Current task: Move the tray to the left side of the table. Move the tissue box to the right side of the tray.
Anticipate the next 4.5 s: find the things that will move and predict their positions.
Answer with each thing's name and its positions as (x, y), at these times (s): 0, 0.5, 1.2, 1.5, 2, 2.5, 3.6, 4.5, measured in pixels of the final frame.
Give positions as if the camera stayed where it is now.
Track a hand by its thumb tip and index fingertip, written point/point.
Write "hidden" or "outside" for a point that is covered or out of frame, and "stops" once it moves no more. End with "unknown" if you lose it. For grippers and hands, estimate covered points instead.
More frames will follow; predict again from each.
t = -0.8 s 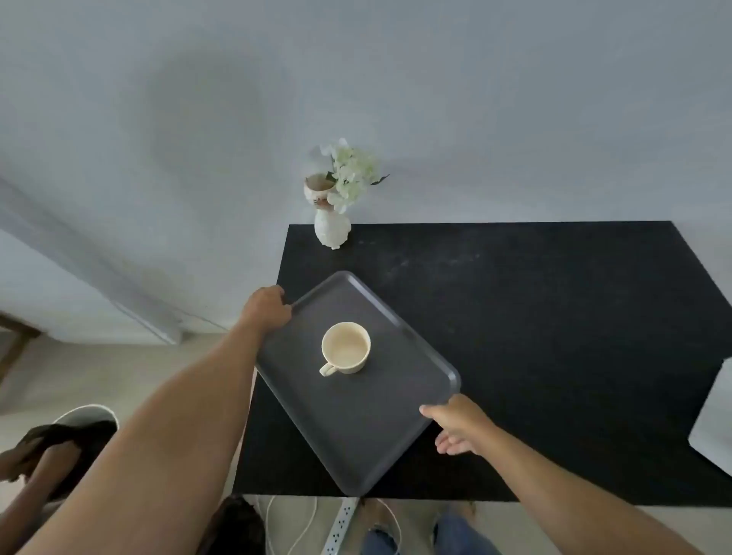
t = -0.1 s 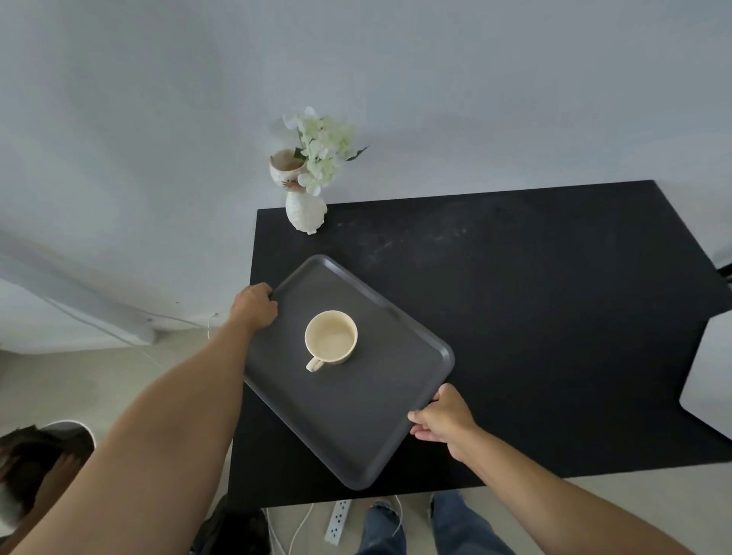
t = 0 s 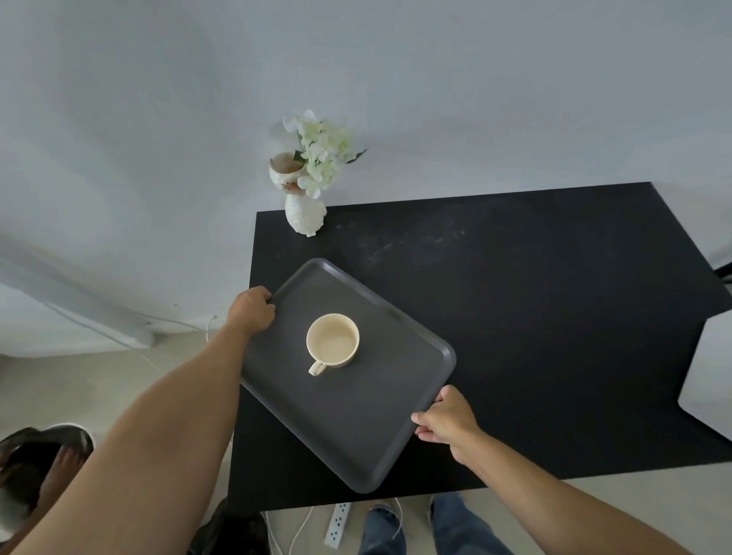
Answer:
gray tray with cream cup: (347, 374) (377, 351) (432, 286) (432, 269) (428, 258) (423, 253) stops
left hand: (268, 306)/(266, 301) (291, 317)/(287, 313) (344, 276)/(335, 280) (348, 258)/(345, 266) (350, 248)/(347, 256) (347, 246)/(343, 254) (354, 245)/(341, 254) (549, 329)/(517, 328)
right hand: (414, 417)/(426, 404) (476, 365)/(477, 350) (518, 278)/(516, 270) (514, 259)/(511, 254) (506, 247)/(503, 242) (500, 243)/(498, 238) (501, 231)/(510, 222) (719, 267)/(721, 261)

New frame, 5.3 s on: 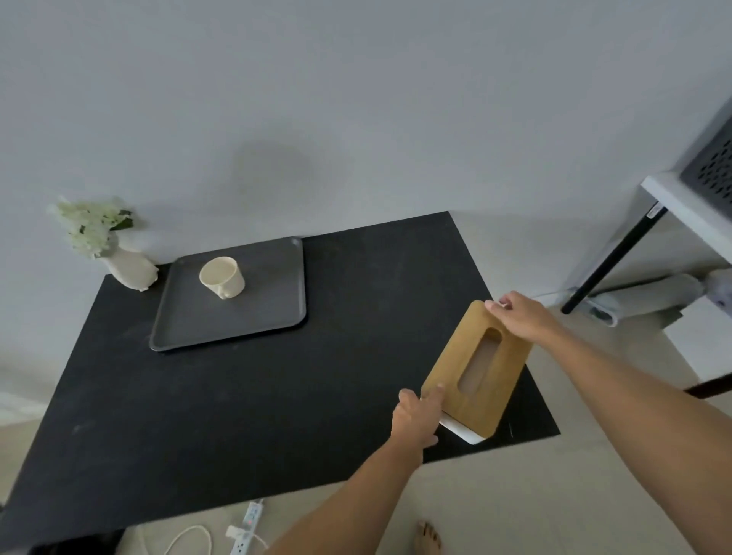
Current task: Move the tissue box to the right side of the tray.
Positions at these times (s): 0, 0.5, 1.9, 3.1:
white tissue box with wooden lid: (477, 371) (473, 368) (331, 234) (333, 218)
left hand: (438, 386)/(418, 394) (435, 387)/(416, 392) (302, 245)/(305, 239) (307, 231)/(309, 223)
right hand: (486, 301)/(500, 302) (480, 304)/(486, 312) (376, 228)/(382, 219) (369, 214)/(374, 210)

